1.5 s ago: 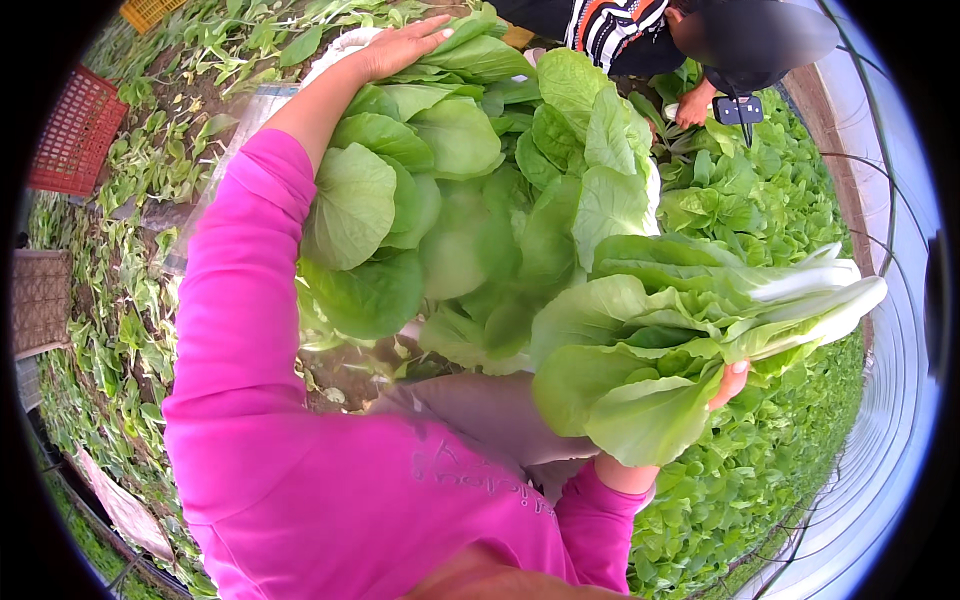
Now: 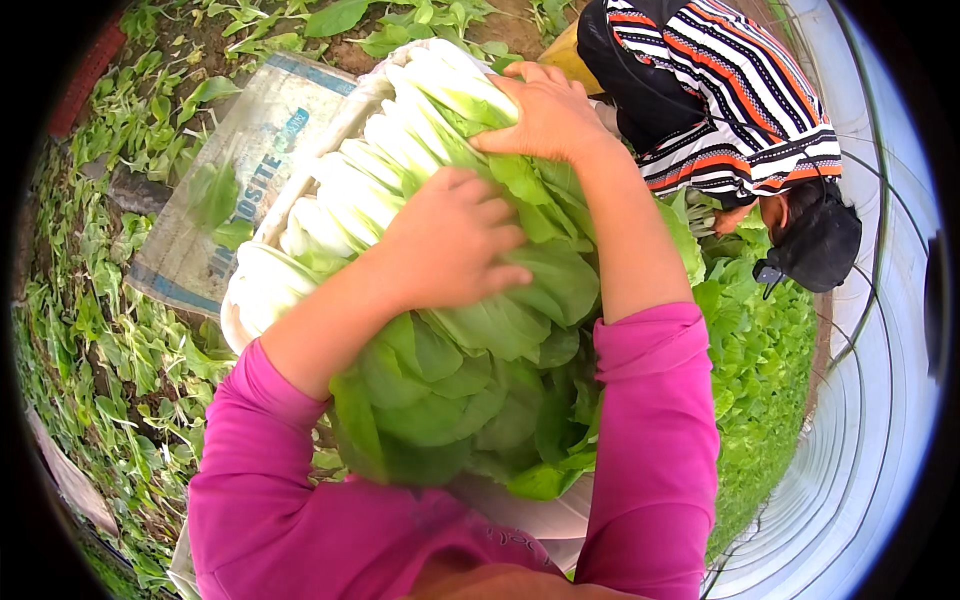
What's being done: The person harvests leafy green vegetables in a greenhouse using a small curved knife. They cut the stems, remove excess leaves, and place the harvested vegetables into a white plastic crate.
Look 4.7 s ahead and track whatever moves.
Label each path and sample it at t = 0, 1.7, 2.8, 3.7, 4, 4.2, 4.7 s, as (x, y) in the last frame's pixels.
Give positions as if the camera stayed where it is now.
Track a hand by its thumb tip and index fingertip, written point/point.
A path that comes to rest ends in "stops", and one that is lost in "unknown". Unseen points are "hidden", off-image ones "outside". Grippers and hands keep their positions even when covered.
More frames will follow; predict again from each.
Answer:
bunch of bok choy: (458, 172) (474, 211) (486, 188) (544, 181) stops
left hand: (525, 274)/(515, 236) (505, 186)/(492, 124) (502, 181)/(511, 139) (479, 164)/(483, 124) (480, 161)/(482, 122) (482, 158)/(488, 120) (477, 153)/(482, 117)
right hand: (485, 140)/(495, 66) (477, 140)/(475, 90) (501, 141)/(500, 107) (575, 254)/(579, 237) (590, 229)/(590, 215) (611, 229)/(613, 210) (573, 344)/(579, 305)

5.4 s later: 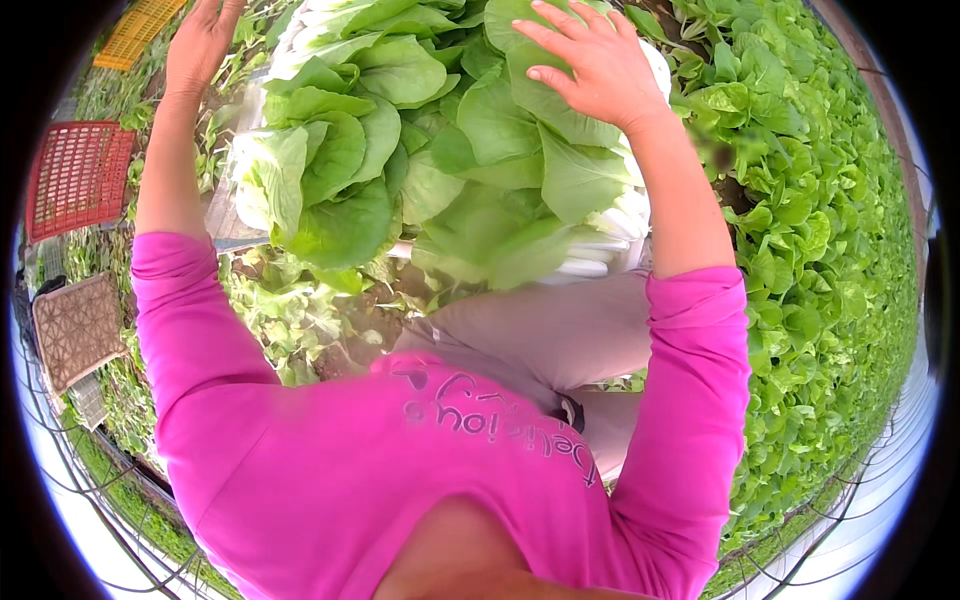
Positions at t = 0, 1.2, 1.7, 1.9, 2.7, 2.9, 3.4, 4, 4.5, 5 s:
left hand: outside (316, 241)/(328, 182) (344, 195)/(342, 192) (354, 203)/(350, 196) (354, 190)/(352, 136) (385, 186)/(389, 142) (367, 187)/(373, 139) (358, 221)/(355, 208) (351, 249)/(360, 226) (349, 7)/outside
right hand: (532, 71)/(521, 26) (501, 237)/(466, 201) (486, 249)/(458, 238) (482, 232)/(457, 226) (546, 138)/(540, 86) (520, 154)/(514, 113) (519, 144)/(513, 107) (520, 144)/(512, 107) (518, 144)/(514, 105) (560, 122)/(564, 84)

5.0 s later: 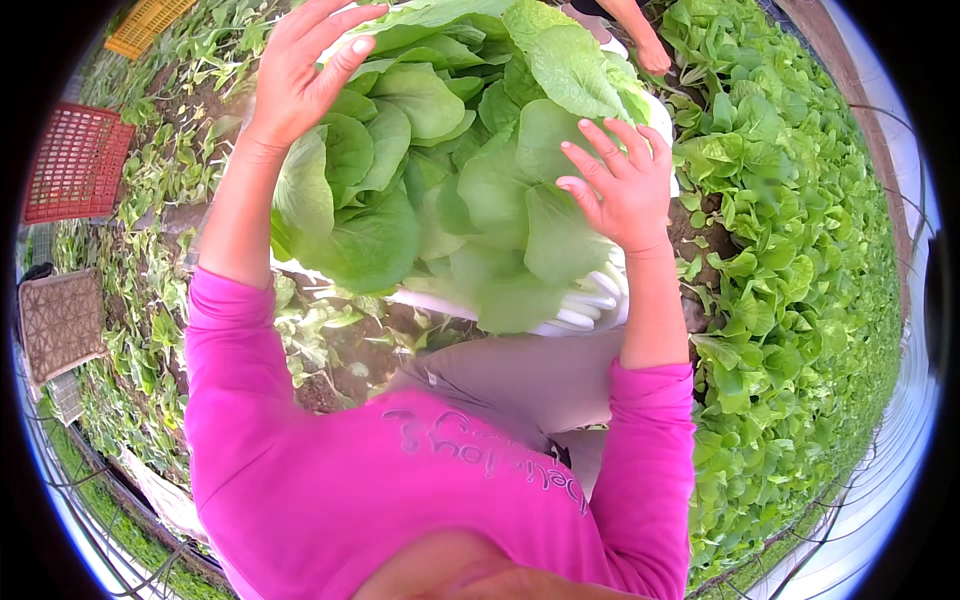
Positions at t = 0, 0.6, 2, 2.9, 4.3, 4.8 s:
left hand: (366, 45)/(373, 11) (472, 59)/(475, 35) (464, 70)/(465, 45) (438, 63)/(453, 43) (435, 62)/(452, 44) (440, 31)/(448, 14)
right hand: (561, 179)/(568, 141) (545, 99)/(553, 60) (525, 99)/(531, 65) (663, 142)/(666, 135) (554, 107)/(557, 83) (553, 101)/(558, 78)

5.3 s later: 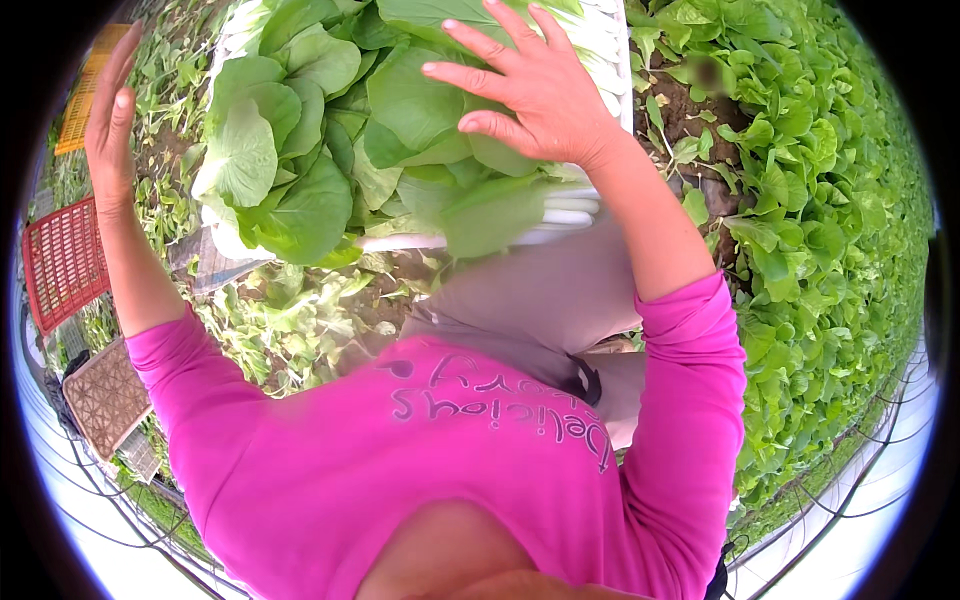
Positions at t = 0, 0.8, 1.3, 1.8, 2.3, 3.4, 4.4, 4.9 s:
left hand: (138, 85)/(142, 29) (311, 213)/(327, 154) (460, 250)/(499, 230) (441, 192)/(475, 183) (472, 221)/(500, 195) (471, 216)/(508, 205) (538, 169)/(560, 132) (592, 193)/(622, 171)
right hand: (466, 116)/(435, 60) (429, 148)/(402, 107) (504, 102)/(500, 45) (527, 125)/(534, 81) (557, 223)/(570, 206) (565, 203)/(564, 190) (625, 160)/(618, 148) (722, 290)/(728, 280)

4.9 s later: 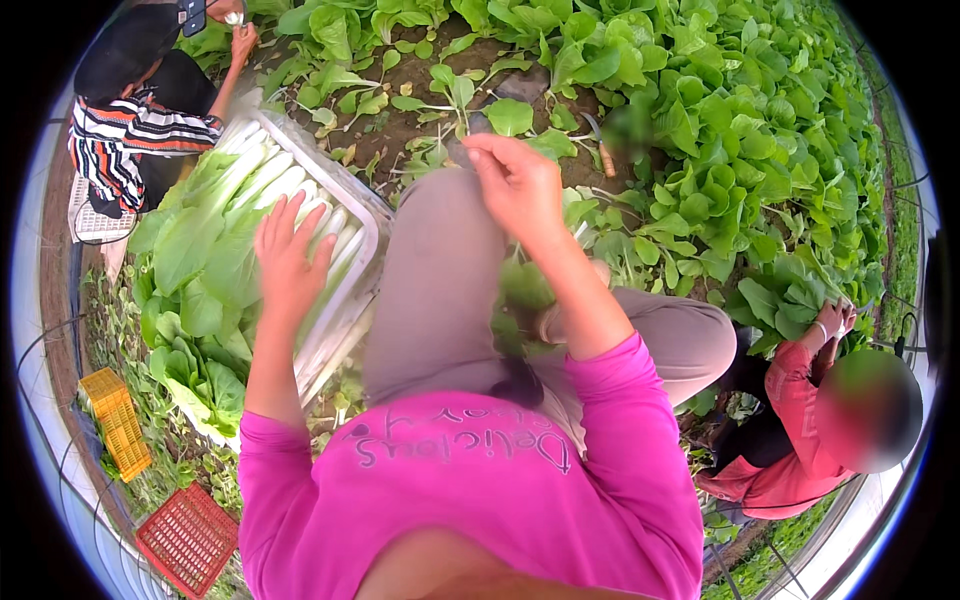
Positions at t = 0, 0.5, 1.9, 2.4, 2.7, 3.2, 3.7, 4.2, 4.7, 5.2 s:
curved knife with wooden handle: (602, 147) (602, 147) hidden (559, 110) (560, 114) (590, 146) (671, 157) (666, 122) (715, 254) (665, 257)
bok choy head with broad leaves: hidden (679, 161) (587, 82) (585, 84) (585, 84) (599, 79) (577, 107) (584, 164) (620, 160) (647, 193)
left hand: (329, 239)/(322, 207) (463, 126)/(470, 110) (602, 110)/(579, 82) (601, 112)/(586, 97) (598, 109)/(583, 90) (586, 70)/(575, 64) (589, 95)/(574, 112) (619, 174)/(641, 138) (648, 201)/(670, 205) (658, 235)/(665, 234)
right hand: (472, 162)/(463, 150) (581, 188)/(579, 178) (567, 137)/(570, 134) (561, 126)/(563, 119) (556, 125)/(559, 119) (580, 158)/(596, 155) (625, 142)/(638, 154) (634, 143)/(653, 134) (709, 266)/(705, 264) (660, 256)/(657, 253)

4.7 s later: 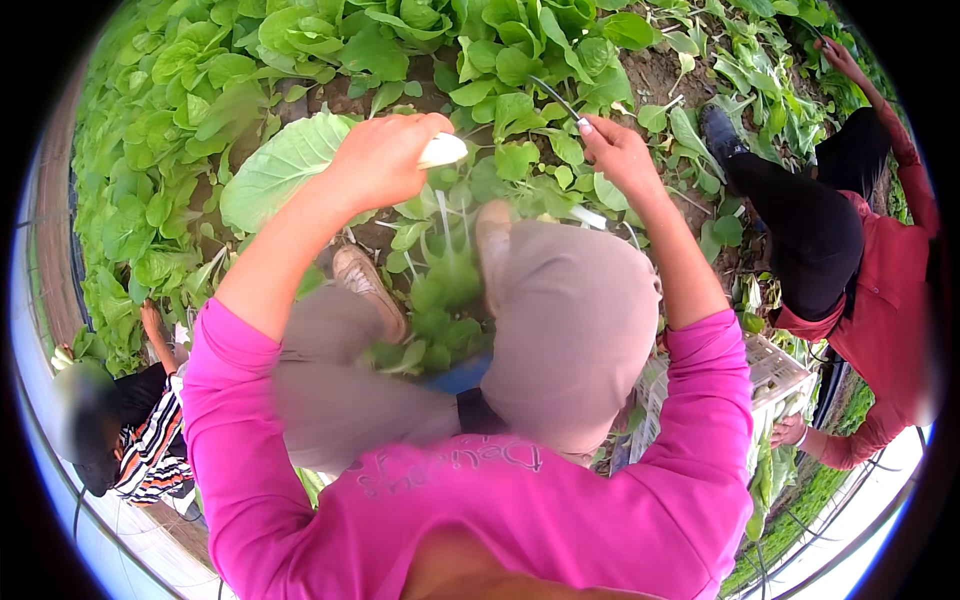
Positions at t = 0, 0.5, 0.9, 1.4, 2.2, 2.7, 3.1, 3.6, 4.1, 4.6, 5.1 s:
curved knife with wooden handle: (569, 108) (546, 140) (542, 114) (542, 118) (588, 126) (601, 117) (566, 120) (572, 128) (566, 129) (547, 118) (536, 100)
bok choy head with broad leaves: (353, 162) (471, 98) (421, 126) (421, 124) (435, 180) (460, 173) (491, 175) (494, 177) (436, 180) (426, 108) (419, 106)
small bok choy plant: hidden (524, 59) (472, 74) (477, 82) (510, 131) (528, 143) (531, 157) hidden hidden hidden hidden
left hand: (413, 165)/(444, 133) (516, 129)/(525, 117) (471, 126)/(481, 108) (472, 125)/(490, 99) (483, 185)/(500, 147) (483, 187)/(490, 139) (523, 181)/(520, 144) (530, 173)/(523, 147) (499, 185)/(499, 157) (491, 112)/(498, 93) (480, 106)/(487, 88)
right hand: (574, 128)/(577, 120) (542, 140)/(541, 136) (543, 125)/(543, 118) (544, 128)/(546, 122) (555, 142)/(567, 139) (556, 142)/(575, 131) (529, 144)/(542, 127) (537, 152)/(554, 137) (548, 156)/(555, 143) (544, 127)/(547, 121) (540, 111)/(538, 106)

